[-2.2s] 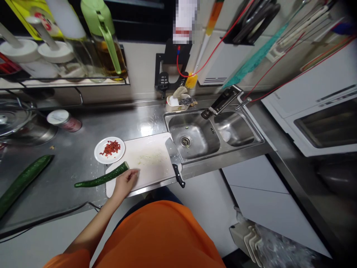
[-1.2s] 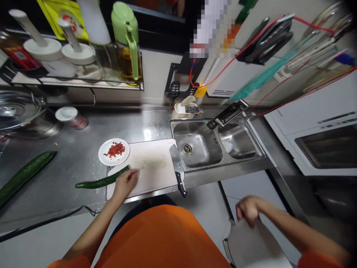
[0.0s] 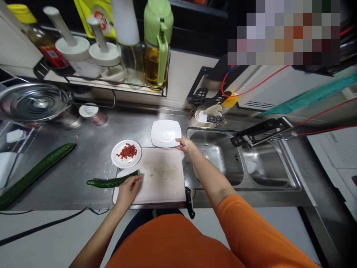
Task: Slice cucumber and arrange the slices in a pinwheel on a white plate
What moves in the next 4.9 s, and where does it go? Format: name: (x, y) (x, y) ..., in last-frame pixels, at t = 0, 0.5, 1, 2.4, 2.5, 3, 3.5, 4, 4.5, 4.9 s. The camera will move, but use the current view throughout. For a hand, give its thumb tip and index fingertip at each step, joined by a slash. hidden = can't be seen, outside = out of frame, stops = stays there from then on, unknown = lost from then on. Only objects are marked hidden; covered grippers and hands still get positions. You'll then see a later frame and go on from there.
cucumber with a cut end: (113, 182) (113, 182) (117, 182) (144, 184) stops
black-handled kitchen knife: (188, 187) (188, 187) (188, 183) (176, 183) (176, 184) (178, 194) (177, 196) (177, 195) (177, 193) (176, 190)
left hand: (139, 180)/(141, 179) (132, 180)/(133, 175) (137, 181)/(136, 172) (164, 181)/(166, 174) stops
right hand: (174, 139)/(176, 135) (174, 141)/(178, 140) (185, 177)/(188, 173) (178, 193)/(175, 188) (179, 192)/(174, 187) (185, 210)/(178, 197) (184, 211)/(177, 197) (185, 210)/(178, 199) (183, 206)/(177, 201) (182, 203)/(176, 200)

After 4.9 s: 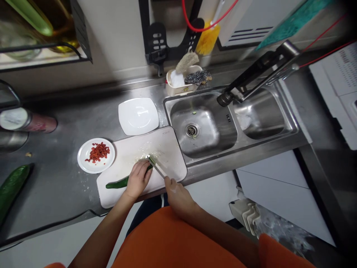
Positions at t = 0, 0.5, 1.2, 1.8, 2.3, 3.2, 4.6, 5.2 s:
right hand: (174, 187)/(167, 185) (171, 183)/(165, 179) (169, 178)/(163, 175) (175, 191)/(169, 185) (175, 191)/(169, 186) (172, 185)/(166, 182) (176, 193)/(169, 189) (176, 192)/(169, 190)

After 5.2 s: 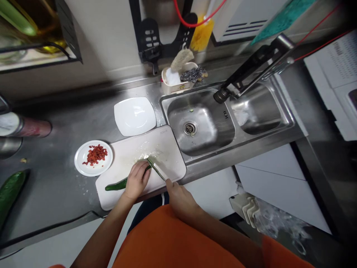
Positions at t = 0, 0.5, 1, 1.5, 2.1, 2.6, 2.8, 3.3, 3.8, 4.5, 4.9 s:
black-handled kitchen knife: (165, 179) (164, 178) (162, 175) (160, 172) (170, 161) (177, 156) (179, 157) (180, 158) (175, 175) (167, 180) (165, 176)
small stack of cucumber slices: hidden hidden hidden hidden (159, 153) (163, 149) (164, 147) (164, 144) (161, 143) stops
left hand: (149, 170)/(150, 164) (148, 170)/(150, 164) (148, 170)/(150, 164) (149, 170)/(151, 163) (150, 170)/(150, 163) (166, 159)/(167, 158) (161, 149)/(163, 147) (164, 149)/(164, 149) (149, 162)/(147, 158) (149, 170)/(150, 164) (147, 166)/(148, 161)
right hand: (176, 191)/(169, 189) (174, 189)/(167, 187) (171, 185)/(164, 183) (168, 180)/(162, 178) (175, 166)/(171, 162) (181, 160)/(177, 153) (184, 160)/(179, 153) (185, 162)/(180, 153) (180, 178)/(176, 177) (177, 196)/(168, 184) (176, 192)/(167, 180)

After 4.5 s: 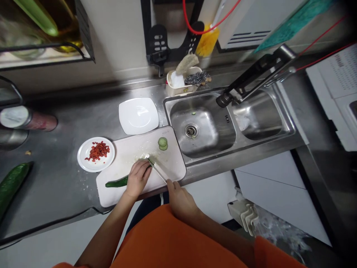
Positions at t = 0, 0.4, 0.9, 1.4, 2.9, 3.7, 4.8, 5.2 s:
black-handled kitchen knife: (166, 180) (165, 176) (165, 175) (164, 175) (160, 169) (162, 168) (163, 175) (161, 172)
right hand: (176, 196)/(168, 184) (175, 192)/(167, 180) (175, 189)/(167, 181) (175, 192)/(167, 183) (168, 178)/(162, 177) (170, 178)/(164, 173) (173, 187)/(167, 184) (170, 184)/(165, 182)

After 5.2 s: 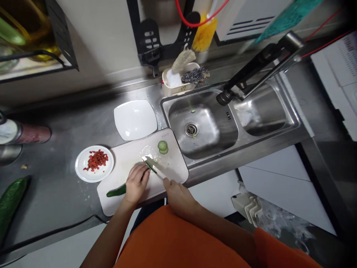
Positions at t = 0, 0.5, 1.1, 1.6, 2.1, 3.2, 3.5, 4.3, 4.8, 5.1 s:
black-handled kitchen knife: (163, 178) (160, 174) (162, 171) (166, 182) (166, 182) (161, 176) (159, 174) (164, 172) (165, 181) (165, 181)
overlapping cucumber slices: hidden hidden hidden hidden hidden (151, 164) (155, 161) (159, 157) stops
right hand: (173, 190)/(167, 187) (168, 182)/(163, 180) (171, 181)/(164, 177) (177, 196)/(169, 191) (177, 197)/(169, 192) (169, 185)/(163, 183) (167, 182)/(161, 180) (172, 182)/(166, 179) (175, 193)/(169, 190) (175, 194)/(169, 191)

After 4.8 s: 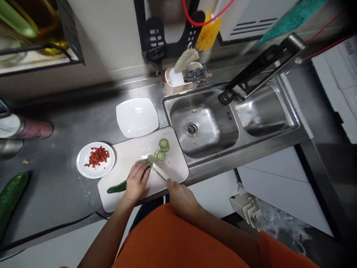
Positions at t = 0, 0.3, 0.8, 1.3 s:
right hand: (176, 191)/(169, 188) (175, 192)/(169, 189) (173, 190)/(167, 187) (169, 184)/(164, 182)

